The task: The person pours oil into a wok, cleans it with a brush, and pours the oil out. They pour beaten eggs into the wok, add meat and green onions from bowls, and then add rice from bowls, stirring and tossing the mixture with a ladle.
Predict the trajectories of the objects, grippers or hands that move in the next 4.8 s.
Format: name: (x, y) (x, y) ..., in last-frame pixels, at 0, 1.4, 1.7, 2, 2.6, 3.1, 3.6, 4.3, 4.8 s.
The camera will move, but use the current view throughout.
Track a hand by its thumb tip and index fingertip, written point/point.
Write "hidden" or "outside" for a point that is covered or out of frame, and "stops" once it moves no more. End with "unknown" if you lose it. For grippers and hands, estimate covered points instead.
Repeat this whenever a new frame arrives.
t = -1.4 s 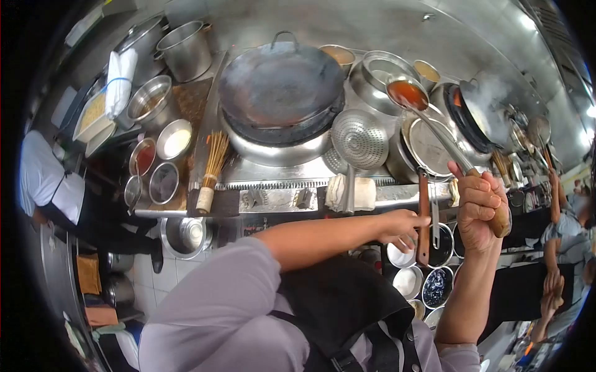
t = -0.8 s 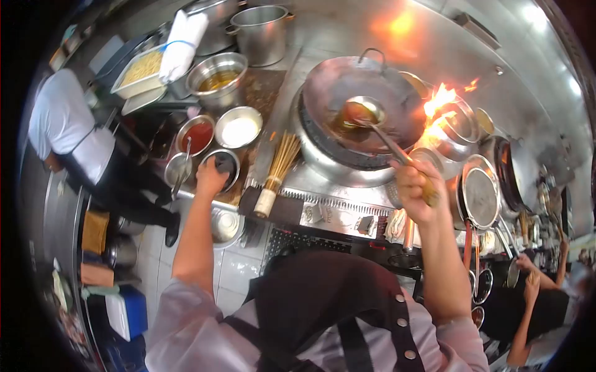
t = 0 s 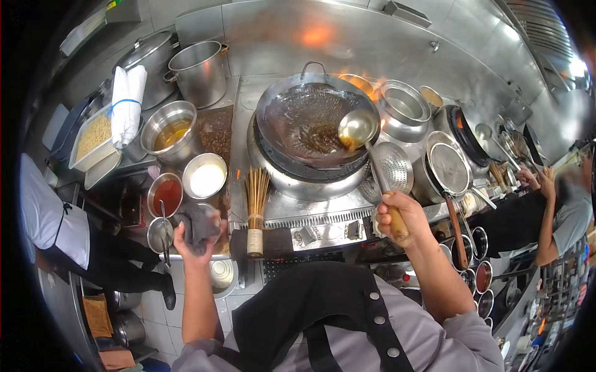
large black wok: (317, 121) (317, 121) (314, 122) (313, 123) (317, 139) (336, 115) (403, 106) (355, 95) (309, 126)
steel ladle with wooden handle: (375, 167) (387, 222) (387, 222) (404, 224) (428, 192) (423, 170) (470, 183) (445, 153) (428, 122)
dark gray cloth: (198, 226) (356, 237) (360, 182) (354, 165) (366, 177) (425, 188) (495, 197) (437, 155) (352, 168)
left hand: (188, 221)/(195, 202) (308, 216)/(330, 220) (312, 164)/(323, 164) (318, 153)/(322, 155) (328, 165)/(326, 166) (373, 157)/(371, 156) (447, 159)/(443, 157) (391, 137)/(378, 128) (313, 154)/(315, 151)
right hand: (385, 195)/(384, 196) (376, 248)/(372, 240) (371, 252)/(372, 247) (405, 260)/(398, 259) (425, 264)/(428, 250) (454, 214)/(447, 196) (486, 235)/(484, 210) (472, 198)/(463, 174) (430, 124)/(429, 125)

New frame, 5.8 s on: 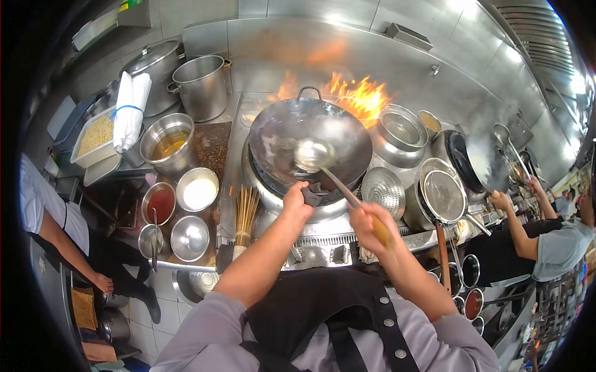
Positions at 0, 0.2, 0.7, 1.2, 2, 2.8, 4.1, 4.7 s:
large black wok: (310, 143) (308, 143) (311, 145) (306, 148) (347, 148) (376, 167) (307, 140) (307, 140)
steel ladle with wooden handle: (343, 190) (344, 166) (354, 162) (389, 244) (379, 209) (390, 227) (389, 243) (389, 243)
dark gray cloth: (312, 194) (311, 195) (307, 194) (301, 193) (313, 225) (325, 220) (274, 249) (205, 254)
left hand: (306, 179)/(305, 177) (305, 180)/(309, 179) (304, 175)/(310, 175) (304, 177)/(306, 176) (322, 225)/(308, 200) (329, 230)/(333, 202) (268, 229)/(277, 231) (202, 247)/(202, 228)
right hand: (365, 203)/(360, 204) (340, 180)/(344, 171) (357, 192)/(361, 179) (390, 294)/(399, 278) (397, 272)/(405, 251) (390, 290)/(400, 271) (398, 298)/(408, 289) (231, 253)/(244, 227)

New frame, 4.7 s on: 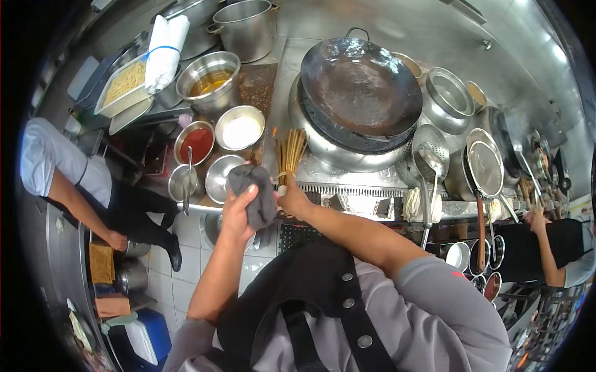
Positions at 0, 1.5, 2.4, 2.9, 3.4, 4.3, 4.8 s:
steel ladle with wooden handle: (432, 205) (432, 205) (432, 205) (432, 205) (383, 106) (312, 66) (420, 113)
dark gray cloth: (253, 193) (369, 145) (363, 152) (272, 180) (268, 189) (236, 169) (227, 179)
bamboo wok brush: (290, 163) (409, 57) (426, 72) (281, 163) stops
left hand: (252, 184)/(251, 164) (379, 151)/(382, 128) (381, 154)/(375, 128) (284, 188)/(271, 167) (266, 177)/(258, 163) (244, 164)/(232, 149) (392, 147)/(392, 138)
right hand: (274, 196)/(291, 168) (411, 79)/(414, 75) (439, 105)/(450, 89) (441, 237)/(456, 223) (377, 198)/(387, 159) (339, 67)/(313, 70) (444, 128)/(444, 129)

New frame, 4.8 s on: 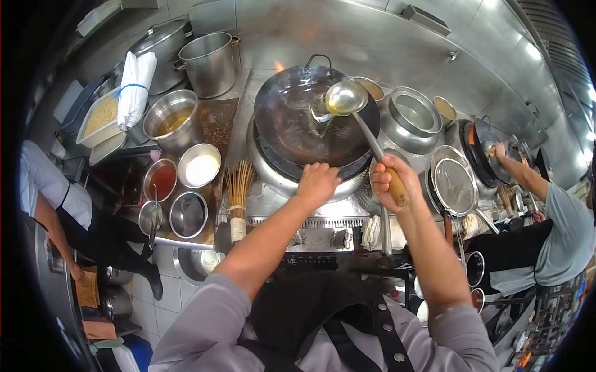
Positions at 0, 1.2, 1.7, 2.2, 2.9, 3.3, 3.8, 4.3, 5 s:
steel ladle with wooden handle: (370, 139) (310, 98) (367, 167) (380, 153) (239, 118) (187, 126) (310, 113) (373, 187) outside
left hand: (337, 180)/(337, 170) (232, 268)/(236, 261) (331, 176)/(331, 169) (338, 171)/(335, 170) (274, 260)/(270, 245) (204, 279)/(201, 270) (219, 247)/(220, 236) (297, 277)/(302, 271) outside
right hand: (382, 156)/(384, 157) (304, 140)/(308, 121) (378, 203)/(380, 189) (410, 200)/(409, 180) (235, 157)/(239, 131) (175, 140)/(179, 140) (297, 138)/(303, 129) (384, 278)/(395, 257) unknown

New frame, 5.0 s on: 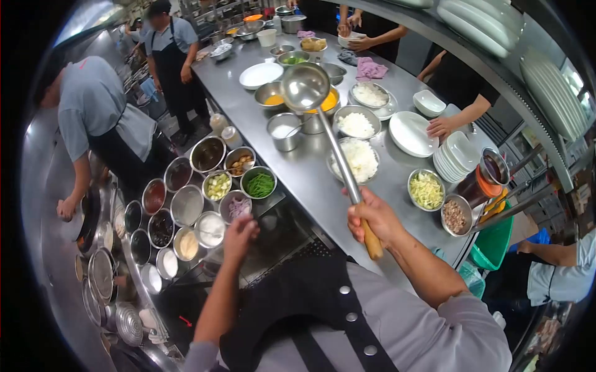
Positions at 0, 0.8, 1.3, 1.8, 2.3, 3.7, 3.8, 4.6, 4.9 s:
steel ladle with wooden handle: (337, 156) (326, 96) (318, 87) (316, 86) (326, 92) (318, 88) (319, 92) (311, 84) (305, 60)
small steel egg bowl: (271, 96) (272, 84) (258, 66) (291, 51) (297, 47) (273, 52) (262, 63) (250, 66) (264, 61)
left hand: (252, 221)/(251, 215) (261, 98)/(261, 102) (249, 83)/(249, 86) (280, 68)/(277, 71) (285, 64)/(280, 68) (271, 74)/(269, 73) (263, 81)/(262, 81) (248, 91)/(245, 93) (263, 83)/(261, 85)
right hand: (350, 209)/(340, 193) (349, 109)/(336, 114) (343, 96)/(326, 102) (337, 95)/(322, 102) (346, 104)/(326, 111) (338, 96)/(324, 103) (337, 100)/(324, 108) (333, 90)/(317, 96) (335, 63)/(309, 69)

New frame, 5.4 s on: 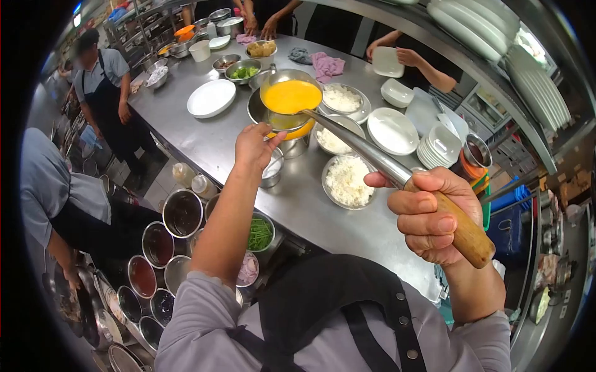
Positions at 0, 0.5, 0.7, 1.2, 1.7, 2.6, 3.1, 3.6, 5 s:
steel ladle with wooden handle: (363, 149) (472, 249) (478, 278) outside hidden hidden hidden hidden hidden
small steel egg bowl: (287, 104) (384, 175) (399, 212) outside hidden hidden hidden hidden outside
left hand: (268, 123)/(266, 122) (357, 188)/(355, 186) (376, 225)/(372, 221) (276, 360)/(271, 360) unknown
right hand: (424, 165)/(379, 174) (507, 264)/(481, 270) (513, 294)/(490, 297) outside unknown

